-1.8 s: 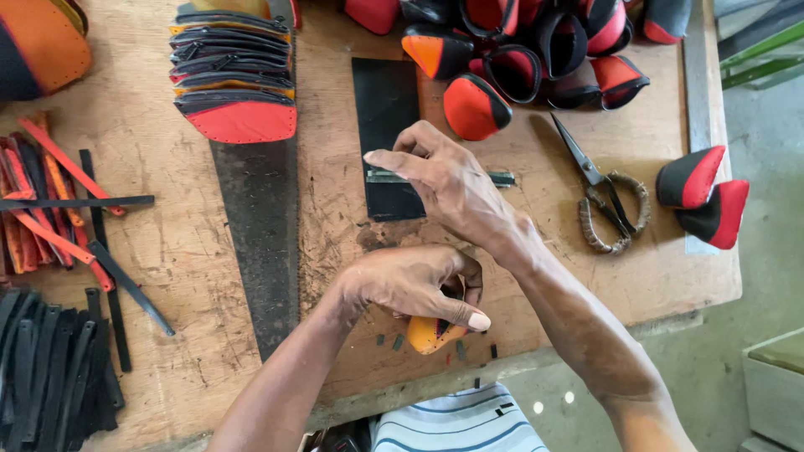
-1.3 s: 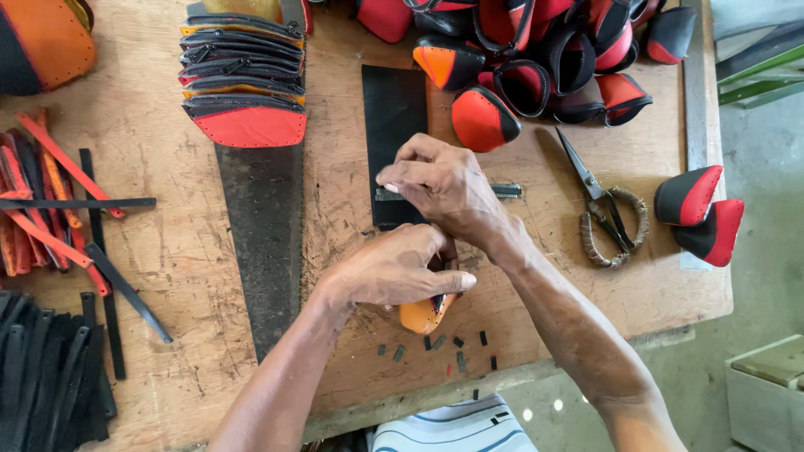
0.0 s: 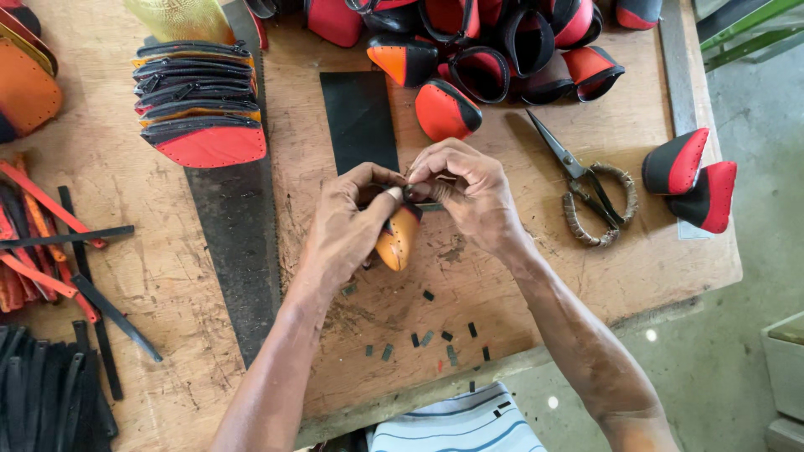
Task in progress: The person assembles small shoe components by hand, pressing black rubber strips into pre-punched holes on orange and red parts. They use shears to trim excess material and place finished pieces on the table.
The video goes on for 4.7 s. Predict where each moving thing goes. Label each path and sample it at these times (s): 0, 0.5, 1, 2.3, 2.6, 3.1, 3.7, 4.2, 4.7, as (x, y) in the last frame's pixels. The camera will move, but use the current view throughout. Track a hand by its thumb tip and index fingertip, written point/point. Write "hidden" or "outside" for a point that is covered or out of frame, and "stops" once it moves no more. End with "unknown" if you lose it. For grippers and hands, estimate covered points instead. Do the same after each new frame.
orange and black leather pouch: (396, 236) (362, 198) (370, 187) (462, 218) (464, 219) (477, 227) stops
single black strip: hidden (541, 220) (534, 252) (541, 252) (539, 265) (526, 262) (487, 234) (484, 235) (496, 239)
bundle of black strips: (427, 201) (406, 162) (385, 149) stops
left hand: (400, 188)/(406, 186) (338, 158)/(342, 153) (332, 154)/(332, 106) (444, 226)/(451, 187) (447, 229)/(453, 190) (464, 245)/(476, 209) (460, 233)/(472, 184) (462, 236)/(473, 188) (467, 242)/(478, 192)
right hand: (419, 190)/(417, 183) (560, 183)/(565, 173) (516, 258)/(511, 255) (522, 291)/(521, 283) (531, 294)/(514, 284) (518, 274)/(525, 265) (492, 242)/(502, 234) (491, 237)/(503, 229) (491, 243)/(506, 244)

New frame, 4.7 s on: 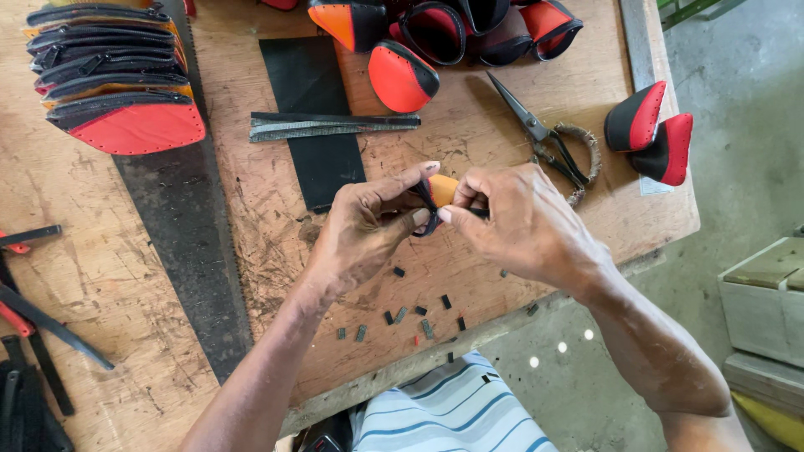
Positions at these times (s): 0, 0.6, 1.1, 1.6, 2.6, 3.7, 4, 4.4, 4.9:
orange and black leather pouch: (437, 196) (433, 193) (422, 199) (419, 201) (409, 207) (411, 216) (416, 222) (413, 224) (395, 228)
single black strip: (459, 211) (464, 211) (453, 203) (442, 204) (438, 222) (446, 224) (448, 224) (444, 229) (441, 239)
left hand: (429, 217)/(436, 165) (431, 220)/(426, 194) (421, 218)/(410, 195) (416, 221)/(403, 198) (405, 233)/(374, 197) (416, 246)/(372, 210) (415, 254)/(378, 211) (413, 256)/(374, 213) (407, 265)/(377, 206)
right hand: (453, 216)/(469, 216) (472, 223)/(481, 207) (468, 204)/(466, 195) (453, 197)/(452, 194) (444, 229)/(450, 217) (459, 220)/(467, 209) (463, 216)/(468, 210) (459, 220)/(464, 211) (456, 236)/(462, 226)

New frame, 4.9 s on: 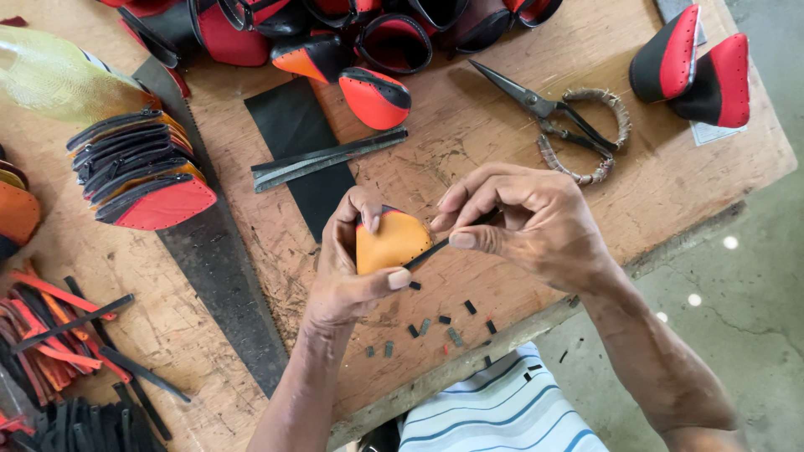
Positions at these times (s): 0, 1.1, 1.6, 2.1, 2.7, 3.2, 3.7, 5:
orange and black leather pouch: (392, 242) (428, 241) (418, 230) (418, 235) (413, 220) (411, 228) (416, 230) (417, 241)
single black strip: (438, 246) (435, 250) (433, 230) (437, 238) (422, 229) (428, 240) (438, 245) (434, 252)
left hand: (407, 279)/(373, 223) (430, 281)/(409, 231) (429, 273)/(409, 222) (429, 275)/(415, 202) (421, 258)/(411, 180) (423, 260)/(417, 202) (429, 268)/(423, 204) (425, 284)/(409, 200)
right hand: (452, 240)/(456, 230) (442, 277)/(446, 236) (466, 188)/(458, 185) (448, 191)/(442, 166) (436, 221)/(433, 204) (451, 231)/(455, 226) (459, 230)/(465, 226) (451, 229)/(459, 224)

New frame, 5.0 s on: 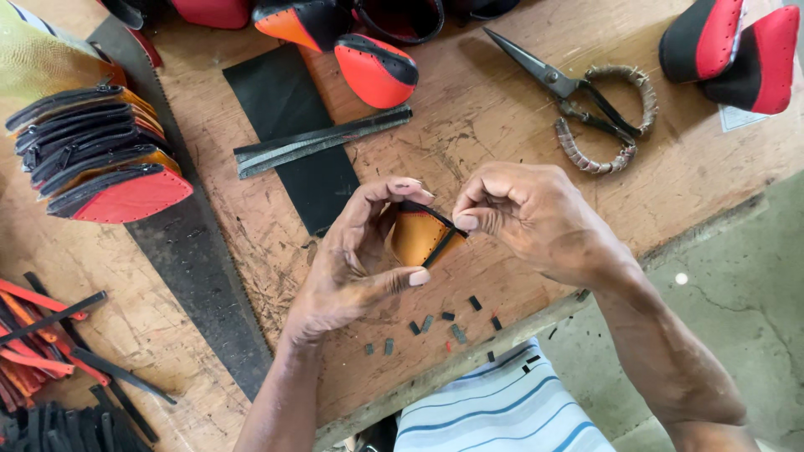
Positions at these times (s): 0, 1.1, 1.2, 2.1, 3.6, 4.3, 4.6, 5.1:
orange and black leather pouch: (422, 236) (420, 245) (422, 245) (419, 193) (412, 186) (417, 181) stops
single black strip: (440, 247) (430, 253) (430, 254) (435, 219) (422, 192) (428, 187) stops
shears with wrapped handles: (572, 92) (572, 92) (572, 92) (572, 92) (539, 276) (512, 281) (511, 279) (516, 271)
left hand: (431, 283)/(414, 190) (427, 291)/(406, 215) (424, 293)/(403, 212) (418, 228)/(387, 162) (406, 214)/(401, 182) (411, 215)/(408, 177) (410, 219)/(410, 177) (403, 221)/(409, 172)
right hand: (458, 222)/(466, 215) (429, 229)/(427, 224) (433, 228)/(425, 209) (453, 200)/(433, 166) (530, 308)/(544, 284) (509, 311)/(530, 292) (507, 305)/(524, 290) (512, 295)/(534, 284)

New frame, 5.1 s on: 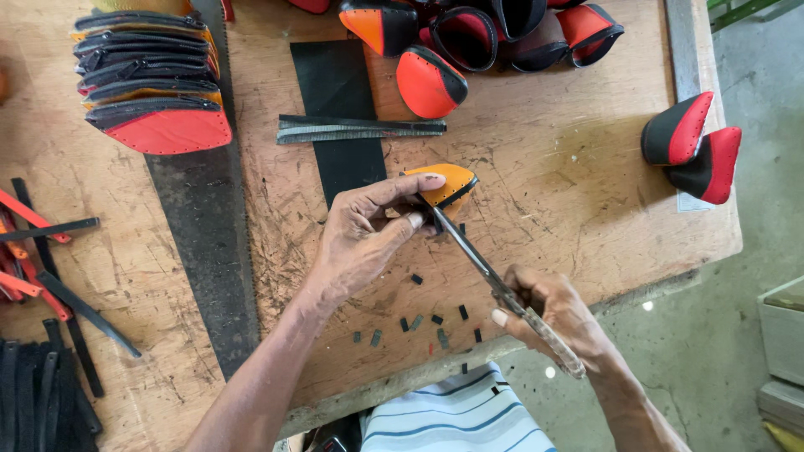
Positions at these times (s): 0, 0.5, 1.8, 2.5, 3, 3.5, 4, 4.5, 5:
orange and black leather pouch: (443, 188) (414, 202) (505, 161) (509, 166) (504, 201) (519, 171) (485, 175) (552, 197) (558, 180)
single black strip: (457, 193) (433, 180) hidden hidden hidden hidden hidden hidden hidden
shears with wrapped handles: (505, 293) (556, 182) (558, 156) stops
left hand: (422, 221)/(439, 178) (401, 192)/(402, 168) (476, 274)/(490, 244) (474, 307)/(462, 304) (475, 320)/(475, 310) (485, 306)/(476, 305) (488, 302)/(480, 302) (475, 306)/(480, 291) (479, 267)/(475, 223)
right hand: (494, 317)/(514, 310) (544, 202)/(570, 180) (519, 191)/(505, 197) (492, 230)/(503, 183) (481, 259)/(479, 251) (515, 210)/(514, 191) (500, 188)/(472, 154) (539, 220)/(550, 228) (534, 208)/(542, 198)

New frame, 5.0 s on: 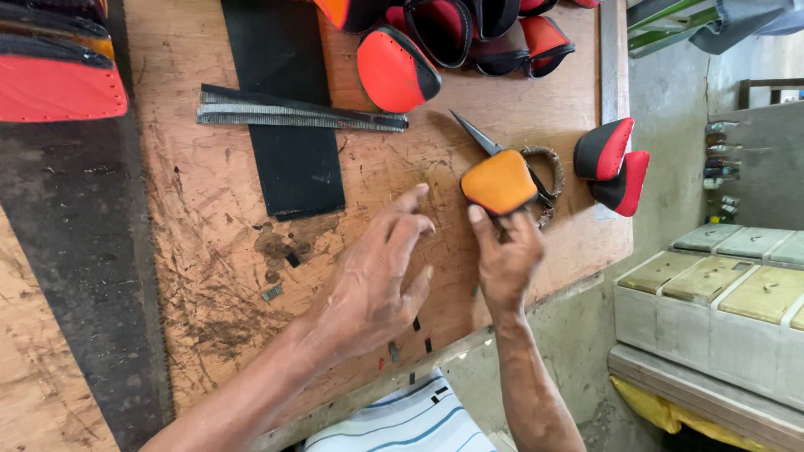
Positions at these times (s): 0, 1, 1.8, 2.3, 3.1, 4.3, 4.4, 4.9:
orange and black leather pouch: (499, 183) (425, 229) (407, 228) (416, 238) (397, 212) (397, 224) (393, 221) (388, 227)
single black strip: hidden (420, 199) (397, 259) (406, 191) (403, 226) (385, 221) (383, 213) hidden
left hand: (428, 270)/(428, 226) (434, 248)/(407, 172) (392, 193)/(406, 176) (433, 242)/(430, 207) (388, 237)/(395, 179) (407, 243)/(402, 207) (400, 234)/(400, 208) (318, 158)/(365, 162)
right hand: (475, 209)/(483, 200) (427, 269)/(428, 240) (453, 267)/(457, 209) (445, 231)/(449, 196) (427, 234)/(430, 177) (401, 251)/(416, 203) (402, 252)/(418, 196) (412, 215)/(399, 188)

